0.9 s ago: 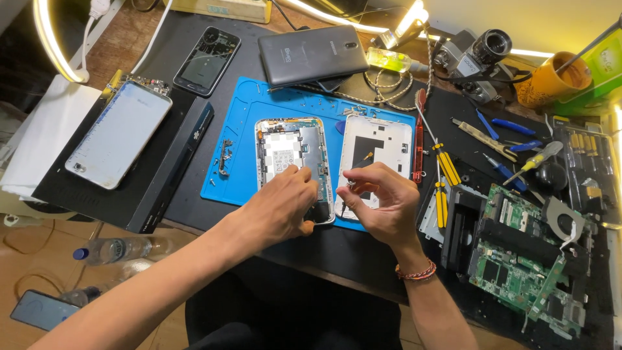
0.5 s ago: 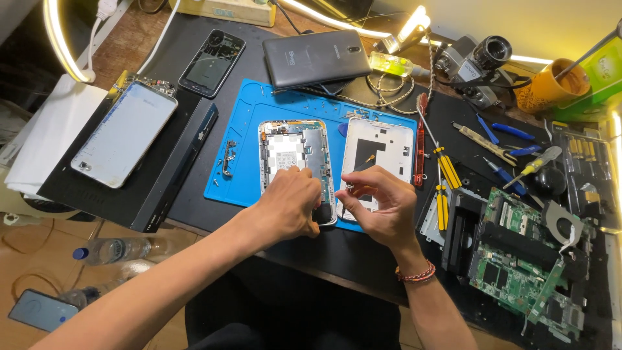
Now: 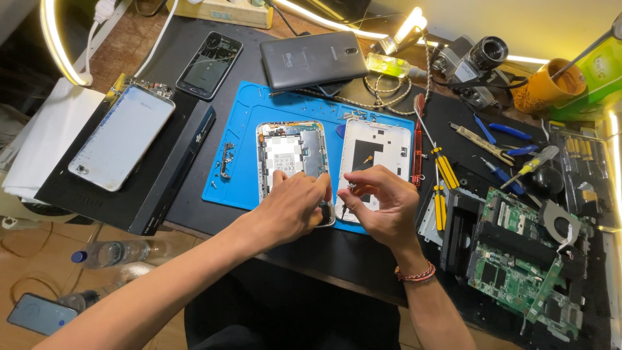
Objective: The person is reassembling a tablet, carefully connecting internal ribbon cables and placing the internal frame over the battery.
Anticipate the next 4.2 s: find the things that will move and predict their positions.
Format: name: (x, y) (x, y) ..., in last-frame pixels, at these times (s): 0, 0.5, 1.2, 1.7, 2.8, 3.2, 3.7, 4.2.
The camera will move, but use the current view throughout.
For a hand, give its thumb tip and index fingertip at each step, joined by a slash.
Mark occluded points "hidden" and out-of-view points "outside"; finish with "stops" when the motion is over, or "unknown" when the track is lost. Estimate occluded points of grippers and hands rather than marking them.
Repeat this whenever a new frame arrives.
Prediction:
small precision screwdriver: (347, 199) (353, 197) (377, 183) (359, 184) (301, 189) (299, 195) (312, 189) (315, 187)
left hand: (316, 208)/(318, 196) (320, 205)/(326, 194) (346, 177)/(344, 172) (285, 179)/(292, 171) (266, 194)/(280, 185) (269, 195)/(281, 187) (286, 215)/(303, 204) (290, 209)/(304, 200)
right hand: (339, 192)/(344, 172) (346, 188)/(353, 168) (379, 163)/(392, 149) (353, 179)/(365, 163) (302, 177)/(306, 157) (298, 184)/(301, 163) (316, 172)/(319, 155) (318, 167)/(322, 155)

